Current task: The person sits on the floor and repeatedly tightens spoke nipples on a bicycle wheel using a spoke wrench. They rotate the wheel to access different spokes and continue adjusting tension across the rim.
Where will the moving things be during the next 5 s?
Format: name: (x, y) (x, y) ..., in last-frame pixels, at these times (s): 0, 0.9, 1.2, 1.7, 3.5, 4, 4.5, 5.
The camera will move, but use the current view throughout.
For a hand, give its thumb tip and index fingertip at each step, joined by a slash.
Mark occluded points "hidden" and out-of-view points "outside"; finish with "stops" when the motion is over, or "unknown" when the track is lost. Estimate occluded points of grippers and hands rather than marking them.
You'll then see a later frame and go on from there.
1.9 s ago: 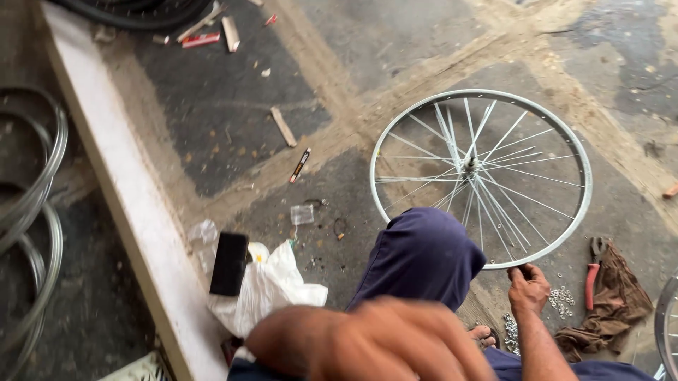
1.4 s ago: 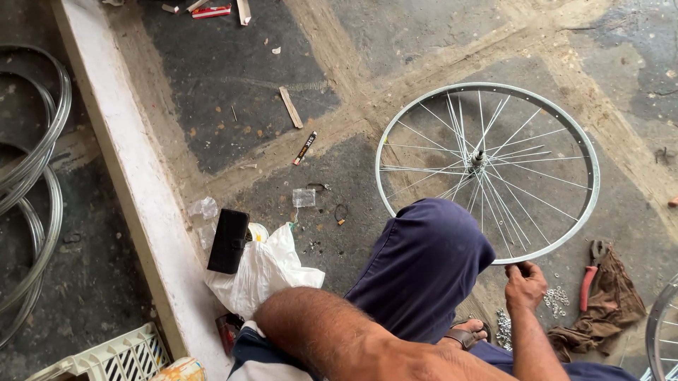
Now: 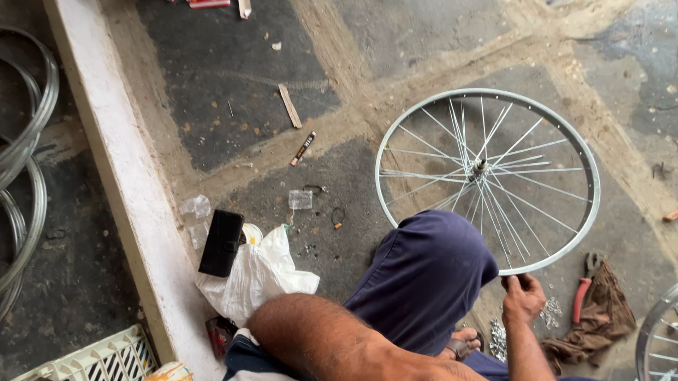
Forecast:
silver spoked bicycle wheel: (483, 176) (480, 172) (477, 166) (478, 167) (472, 179) (474, 176) (474, 180) (469, 177)
left hand: outside outside (453, 354)/(467, 348) (335, 238)/(338, 235) outside unknown
right hand: (512, 272)/(517, 269) (507, 269)/(512, 266) (506, 268)/(512, 264) (505, 272)/(510, 268) (485, 279)/(485, 278) (484, 277)/(487, 277) (484, 278)/(487, 277) (477, 277)/(480, 275)

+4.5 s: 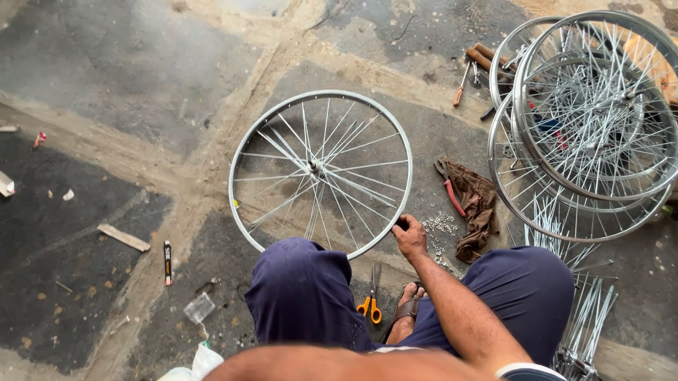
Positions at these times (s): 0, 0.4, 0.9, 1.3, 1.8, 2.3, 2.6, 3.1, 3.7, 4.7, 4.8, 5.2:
silver spoked bicycle wheel: (318, 171) (312, 174) (314, 177) (314, 180) (318, 176) (319, 182) (310, 189) (308, 194) (306, 200) (300, 202) stops
left hand: outside (211, 289)/(211, 281) (222, 318)/(221, 314) (219, 307)/(218, 305) (211, 291)/(209, 291) (300, 197)/(295, 195) (350, 236)/(328, 236) (354, 245)/(352, 250) (362, 253)/(357, 253) (369, 243)/(360, 240) stops
right hand: (393, 225)/(394, 221) (388, 230)/(389, 226) (389, 233)/(391, 227) (389, 236)/(392, 229) (394, 232)/(394, 226) (394, 235)/(395, 226) (403, 242)/(403, 235) (432, 256)/(435, 251) (423, 264)/(426, 261) (439, 277)/(438, 276) (431, 283)/(440, 283) (433, 281)/(434, 278)

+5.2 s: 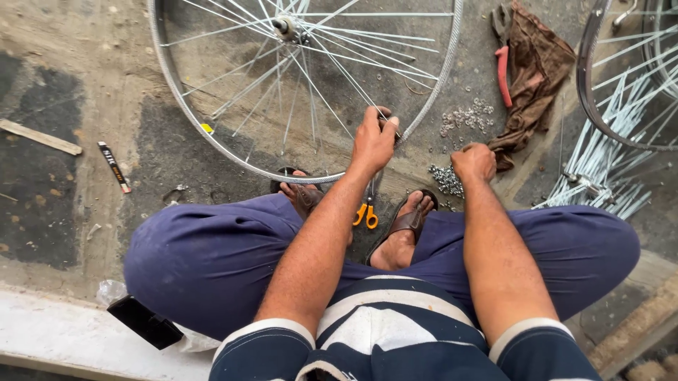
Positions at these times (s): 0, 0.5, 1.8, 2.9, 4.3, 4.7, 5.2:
left hand: (395, 119)/(386, 111) (397, 124)/(387, 112) (395, 130)/(386, 121) (396, 120)/(379, 108) (387, 114)/(358, 94) (386, 111)/(358, 92) (380, 110)/(346, 91)
right hand: (460, 154)/(461, 149) (452, 128)/(450, 121) (490, 66)/(495, 62) (403, 170)/(407, 160) (460, 133)/(462, 134) (461, 140)/(465, 138) (462, 138)/(463, 137)

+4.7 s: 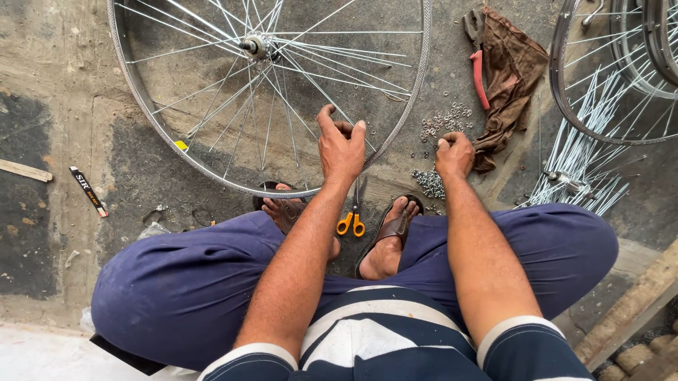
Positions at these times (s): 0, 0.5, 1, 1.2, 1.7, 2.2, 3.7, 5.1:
silver spoked bicycle wheel: (265, 49) (266, 51) (269, 52) (269, 52) (269, 52) (255, 50) (249, 52) (270, 36)
small metal spoke nipple: hidden hidden (413, 127) (408, 127) (401, 127) (394, 147) (393, 144) hidden
left hand: (360, 124)/(332, 105) (354, 124)/(319, 106) (411, 134)/(411, 117) (402, 129)/(405, 120) (395, 129)/(399, 118) (370, 129)/(359, 124) (382, 119)/(377, 127) (386, 108)/(378, 99)
right hand: (440, 142)/(445, 139) (442, 140)/(443, 138) (421, 123)/(417, 121) (417, 128)/(410, 122) (404, 130)/(405, 122) (395, 146)/(396, 138) (395, 143)/(406, 140) (401, 133)/(407, 121)

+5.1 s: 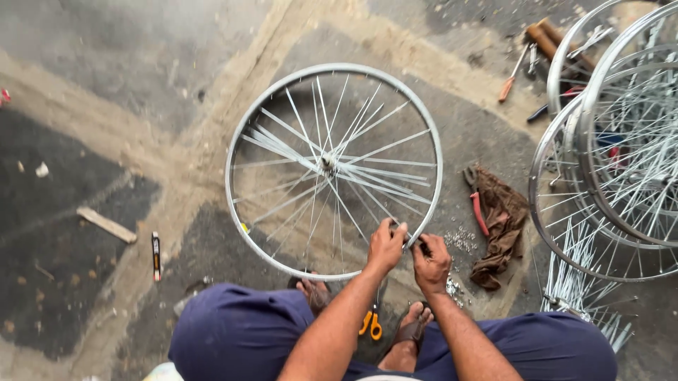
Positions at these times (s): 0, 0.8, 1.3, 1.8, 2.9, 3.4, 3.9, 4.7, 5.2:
silver spoked bicycle wheel: (332, 168) (339, 170) (341, 171) (339, 168) (343, 164) (332, 161) (329, 163) (342, 174) (395, 185)
left hand: (404, 226)/(397, 222) (397, 222)/(398, 232) (399, 220)/(398, 223) (398, 218)/(397, 222) (411, 232)/(410, 235) (410, 229)/(401, 233) (409, 230)/(404, 236) (404, 241)/(391, 248) (440, 204)/(441, 204)
right hand: (416, 246)/(421, 237) (417, 248)/(419, 241) (418, 245)/(420, 242) (417, 243)/(419, 241) (419, 243)/(422, 237) (412, 242)/(416, 236) (411, 244)/(414, 239) (503, 237)/(519, 223) (556, 224)/(576, 215)

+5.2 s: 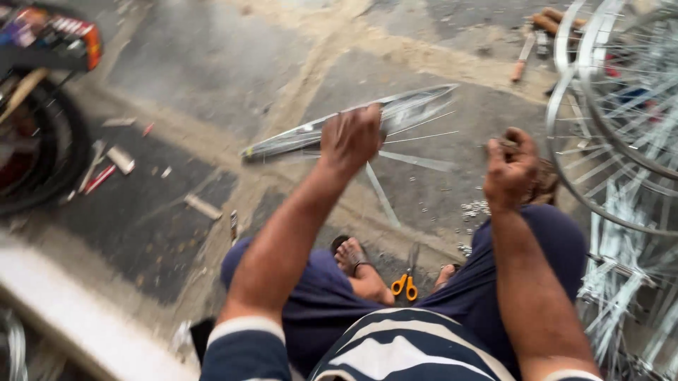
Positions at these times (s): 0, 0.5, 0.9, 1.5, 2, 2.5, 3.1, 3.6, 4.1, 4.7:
silver spoked bicycle wheel: (355, 125) (376, 129) (376, 126) (375, 118) (381, 125) (390, 126) (402, 119) (367, 158) (369, 155) (378, 154)
left hand: (371, 123)/(371, 122) (388, 64)/(367, 57) (392, 66)/(369, 63) (385, 63)/(358, 51) (390, 70)/(360, 65) (368, 178)/(367, 148) (379, 167)/(381, 158) (363, 154)/(365, 154) (366, 149)/(368, 150) (387, 174)/(370, 169)
right hand: (493, 140)/(508, 130) (424, 207)/(427, 182) (398, 186)/(383, 177) (428, 131)/(427, 135) (385, 176)/(394, 165) (397, 170)/(397, 168) (401, 175)/(399, 166) (416, 180)/(420, 179) (400, 224)/(402, 220) (400, 223)/(402, 220)

